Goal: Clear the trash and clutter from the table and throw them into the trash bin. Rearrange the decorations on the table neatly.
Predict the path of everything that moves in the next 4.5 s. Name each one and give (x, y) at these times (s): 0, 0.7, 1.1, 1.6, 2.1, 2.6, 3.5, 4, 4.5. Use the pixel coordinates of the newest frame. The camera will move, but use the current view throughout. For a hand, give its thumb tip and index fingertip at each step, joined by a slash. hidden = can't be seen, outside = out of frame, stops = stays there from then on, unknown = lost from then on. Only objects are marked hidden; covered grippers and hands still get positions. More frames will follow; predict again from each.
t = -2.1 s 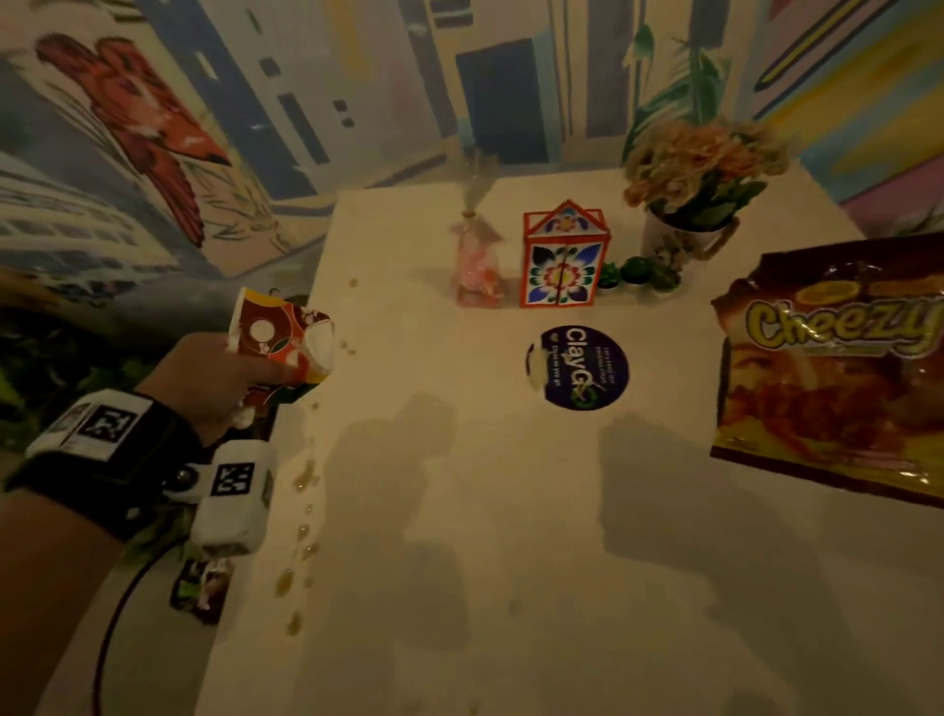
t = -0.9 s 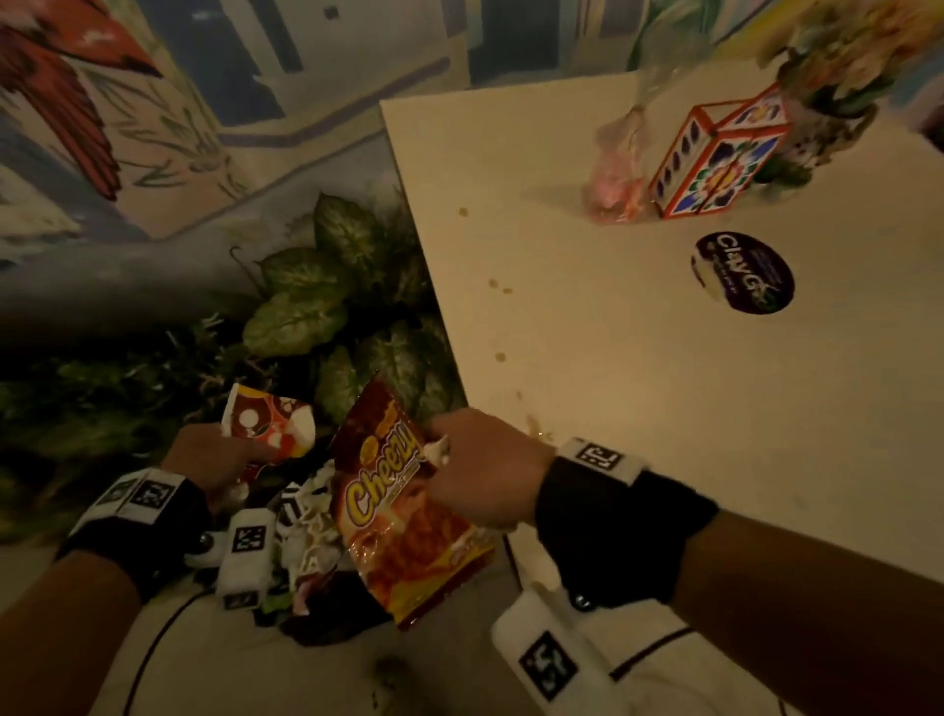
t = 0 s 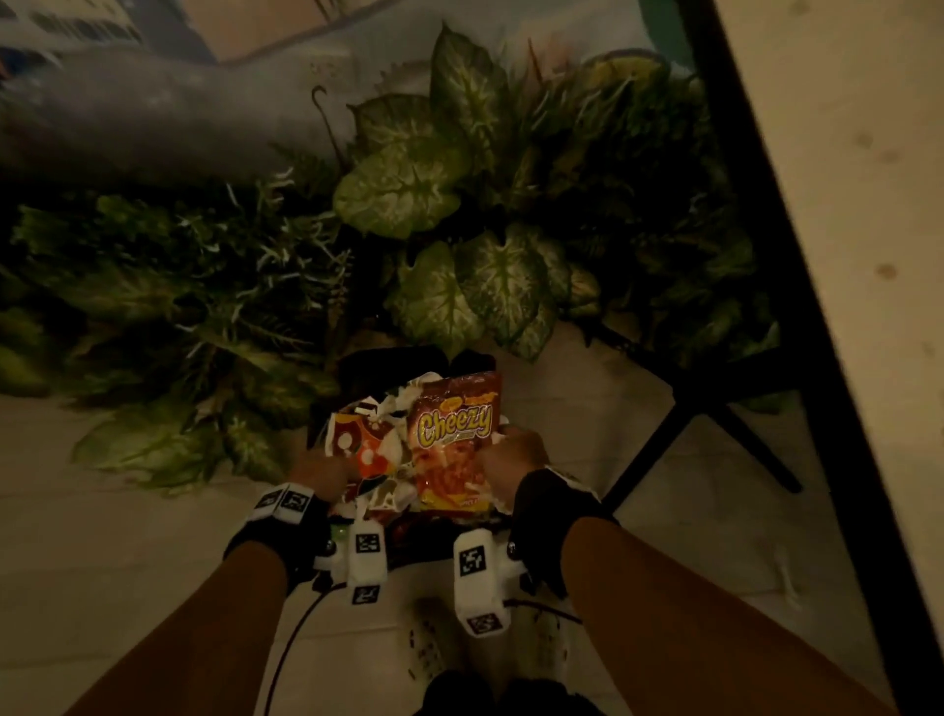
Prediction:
Cheezy snack bag: (453, 444) (413, 445) stops
left hand: (358, 481)/(346, 476) (388, 456)/(369, 454) (370, 474)/(356, 443) (347, 488)/(328, 452) (286, 550)/(296, 534) (417, 494)/(432, 501) outside unknown
right hand: (471, 455)/(466, 441) (422, 429)/(461, 410) (466, 432)/(463, 404) (475, 429)/(480, 401) (455, 478)/(434, 482) unknown

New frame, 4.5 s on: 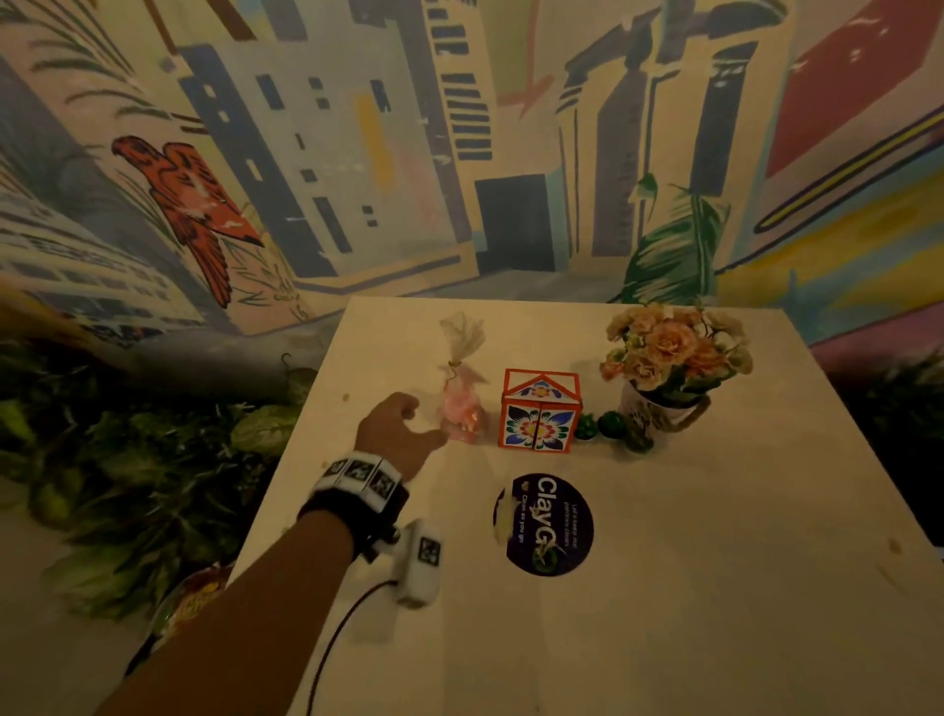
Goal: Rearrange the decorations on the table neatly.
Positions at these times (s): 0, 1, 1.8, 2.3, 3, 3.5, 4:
pink figurine in clear wrap: (462, 403) hidden (405, 346) stops
floral patterned house-shaped box: (538, 412) (538, 412) (538, 412) hidden hidden hidden (468, 337)

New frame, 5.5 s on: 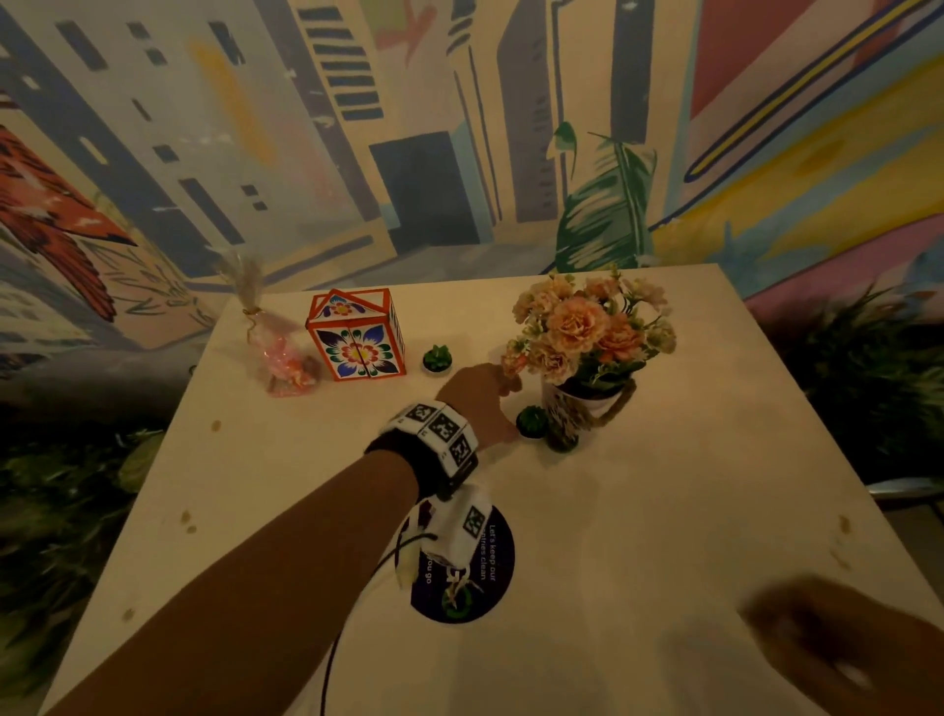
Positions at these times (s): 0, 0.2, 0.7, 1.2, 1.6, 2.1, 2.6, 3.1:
small round green succulent: (531, 424) (531, 424) (513, 416) (474, 365) (480, 356) (474, 356) stops
tiny potted twig plant: (562, 434) (562, 434) (557, 432) (500, 395) (504, 363) (512, 346) stops
pot of peach flowers: (590, 344) (590, 344) (590, 344) (590, 344) (590, 344) (590, 344) (590, 344) (620, 330)

